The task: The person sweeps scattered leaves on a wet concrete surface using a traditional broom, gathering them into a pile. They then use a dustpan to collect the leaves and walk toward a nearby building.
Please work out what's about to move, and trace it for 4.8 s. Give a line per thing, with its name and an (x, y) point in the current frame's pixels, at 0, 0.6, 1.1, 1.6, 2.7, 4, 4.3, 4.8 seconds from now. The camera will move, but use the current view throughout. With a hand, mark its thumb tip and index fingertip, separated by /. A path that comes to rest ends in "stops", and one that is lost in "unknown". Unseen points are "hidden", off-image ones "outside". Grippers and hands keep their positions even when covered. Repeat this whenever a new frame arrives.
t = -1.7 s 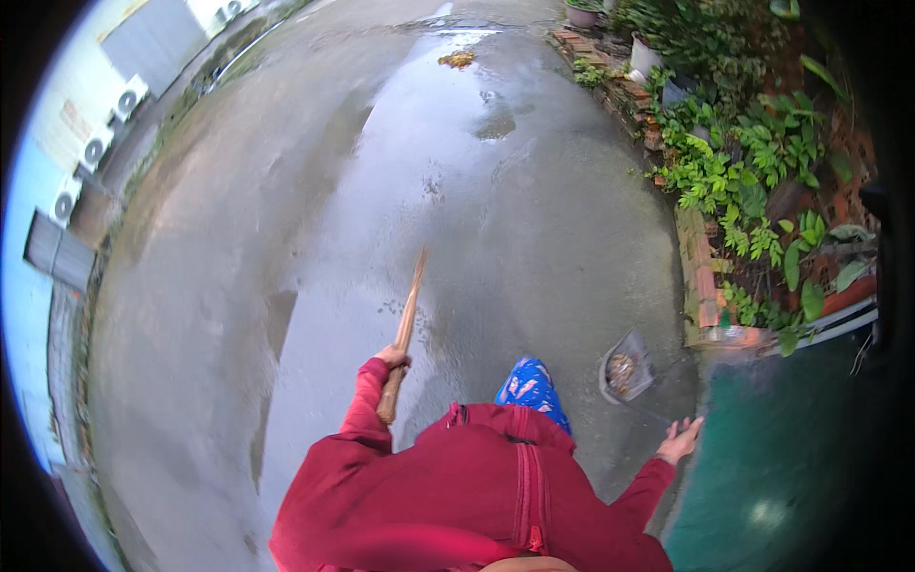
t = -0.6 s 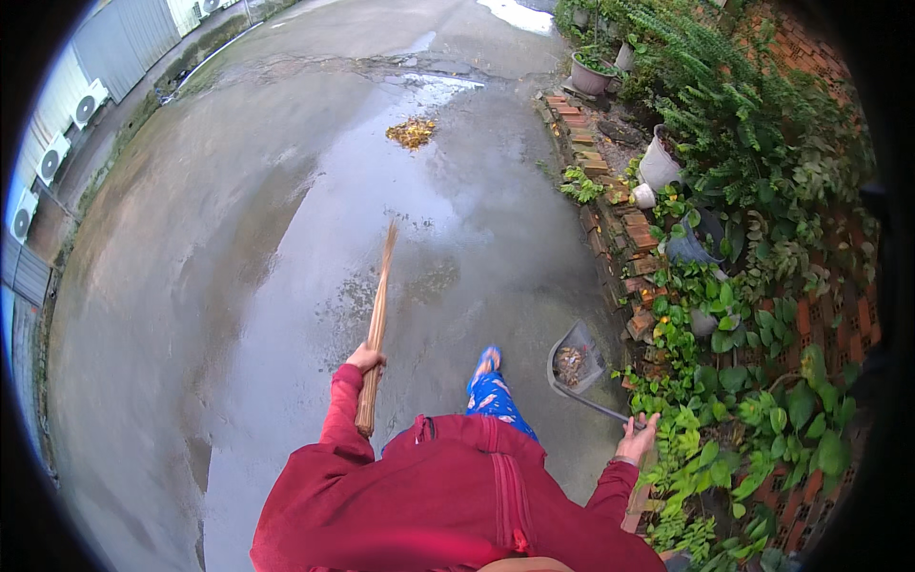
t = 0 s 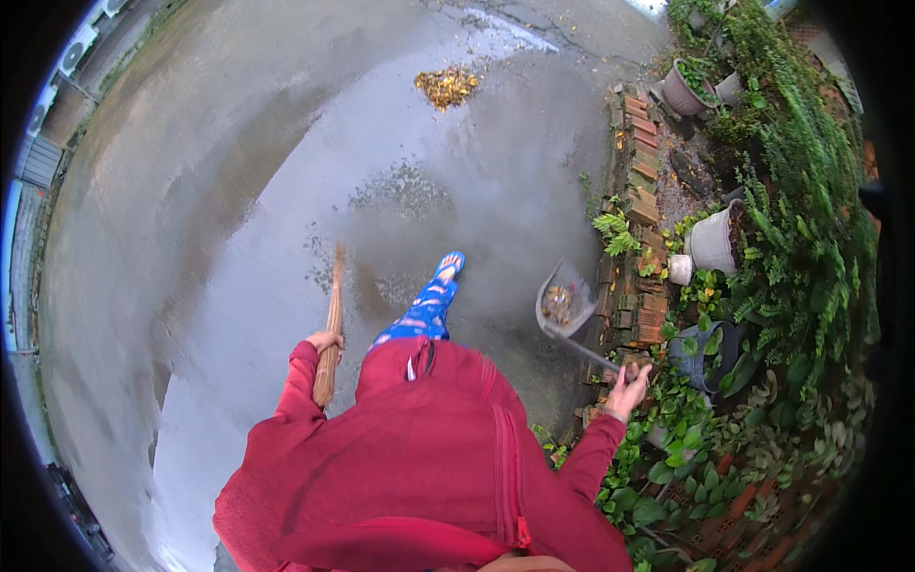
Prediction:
straw broom: (333, 317) (435, 114) (445, 126) (472, 65) (468, 65) (488, 47) (466, 68) (534, 50)
gray long-handled dustpan: (565, 305) (582, 116) (542, 48) (510, 34) (500, 31) (510, 27) (511, 29) (526, 26)
pile of yellow leaves: (446, 87) (446, 87) (446, 87) (446, 87) (453, 83) (504, 59) (507, 65) (525, 61)
left hand: (343, 346)/(341, 347) (445, 139)/(439, 140) (465, 129)/(465, 133) (494, 67)/(496, 70) (494, 70)/(471, 74) (515, 50)/(497, 57) (483, 68)/(477, 74) (559, 48)/(544, 58)
right hand: (650, 368)/(642, 367) (671, 127)/(667, 135) (600, 29)/(599, 35) (556, 12)/(557, 17) (532, 12)/(534, 14) (539, 9)/(541, 12) (548, 6)/(549, 9) (561, 11)/(565, 12)

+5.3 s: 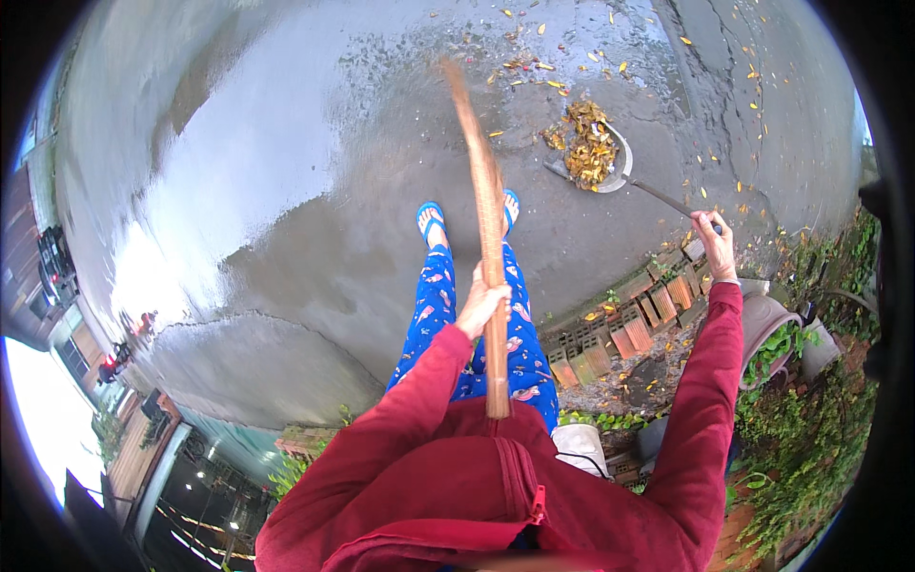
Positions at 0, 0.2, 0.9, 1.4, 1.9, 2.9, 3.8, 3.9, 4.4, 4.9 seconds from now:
straw broom: (489, 222) (536, 222) (440, 94) (456, 123) (552, 201) (584, 164) (598, 160) (596, 149) (589, 165) (378, 184)
gray long-handled dustpan: (596, 157) (605, 157) (603, 153) (615, 160) (629, 174) (654, 216) (650, 222) (652, 225) (642, 218) (629, 197)
pile of yellow leaves: (588, 146) (598, 145) (601, 141) (629, 141) (632, 167) (658, 207) (695, 214) (686, 223) (653, 214) (639, 185)
left hand: (510, 295)/(493, 262) (529, 291)/(519, 258) (442, 149)/(421, 115) (430, 189)/(424, 136) (524, 264)/(519, 218) (542, 187)/(566, 153) (504, 162)/(554, 143) (502, 144)/(555, 127) (537, 189)/(565, 161) (384, 244)/(370, 216)
right hand: (702, 217)/(700, 226) (709, 224)/(705, 231) (698, 244)/(692, 254) (695, 233)/(687, 239) (696, 223)/(688, 233) (665, 287)/(654, 290) (675, 270)/(663, 276) (674, 271)/(661, 275) (674, 281)/(667, 282) (709, 287)/(701, 288)

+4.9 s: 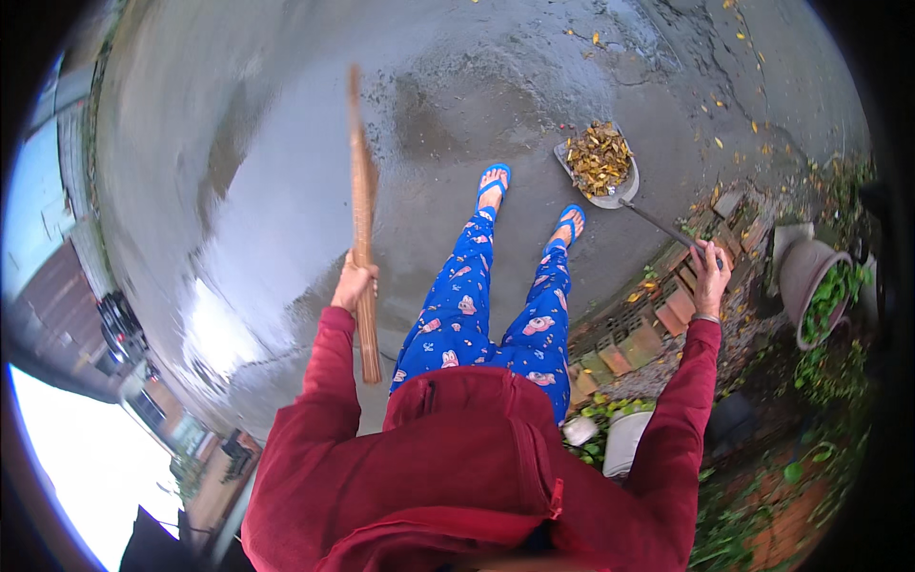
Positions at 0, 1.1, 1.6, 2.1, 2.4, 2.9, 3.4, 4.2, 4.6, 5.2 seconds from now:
straw broom: (362, 222) (552, 225) (414, 170) (441, 50) (536, 84) (516, 35) (516, 45) (456, 31) outside outside
gray long-handled dustpan: (600, 172) (646, 171) (651, 156) (649, 99) (651, 97) (663, 96) (674, 110) (703, 117) (768, 150) (829, 148)
pile of yellow leaves: (598, 157) (636, 162) (643, 144) (643, 88) (645, 87) (658, 86) (670, 98) (702, 104) (771, 140) (830, 142)
left hand: (375, 271)/(364, 249) (551, 279)/(531, 242) (427, 238)/(401, 204) (454, 87)/(437, 72) (506, 133)/(509, 90) (517, 80)/(496, 48) (484, 93)/(484, 50) (393, 103)/(403, 56) outside outside
right hand: (713, 248)/(704, 251) (721, 217)/(717, 218) (774, 225)/(760, 221) (752, 194)/(738, 193) (749, 186)/(736, 184) (743, 180)/(731, 180) (741, 180)/(728, 180) (794, 242)/(781, 239) (829, 291)/(813, 285) (866, 241)/(854, 241)

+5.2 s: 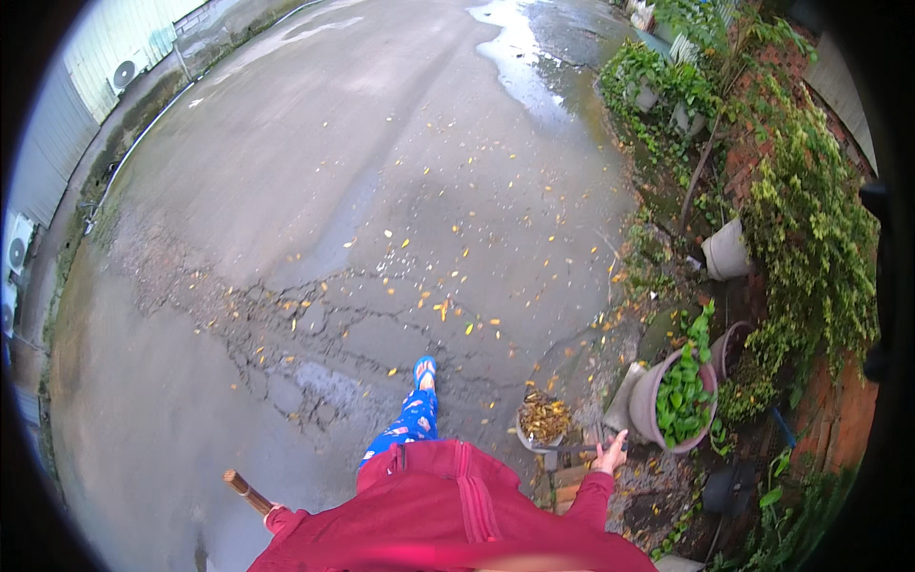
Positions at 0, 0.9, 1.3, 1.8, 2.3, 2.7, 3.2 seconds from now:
straw broom: (250, 493) (344, 130) (326, 136) (347, 65) (351, 46) (368, 16) (391, 6)
gray long-handled dustpan: (545, 425) (522, 161) (499, 99) (482, 56) (479, 29) (474, 8) outside
pile of yellow leaves: (543, 418) (522, 158) (499, 96) (483, 55) (480, 28) (475, 8) outside
left hand: (265, 472)/(266, 479) (324, 122)/(339, 126) (314, 129)/(314, 130) (334, 59)/(336, 61) (348, 44)/(348, 47) (366, 14)/(367, 16) (385, 3)/(388, 5)
right hand: (624, 431)/(620, 436) (589, 151)/(589, 164) (557, 86)/(558, 97) (528, 42)/(524, 47) (513, 21)/(511, 23) (501, 2)/(499, 2) outside

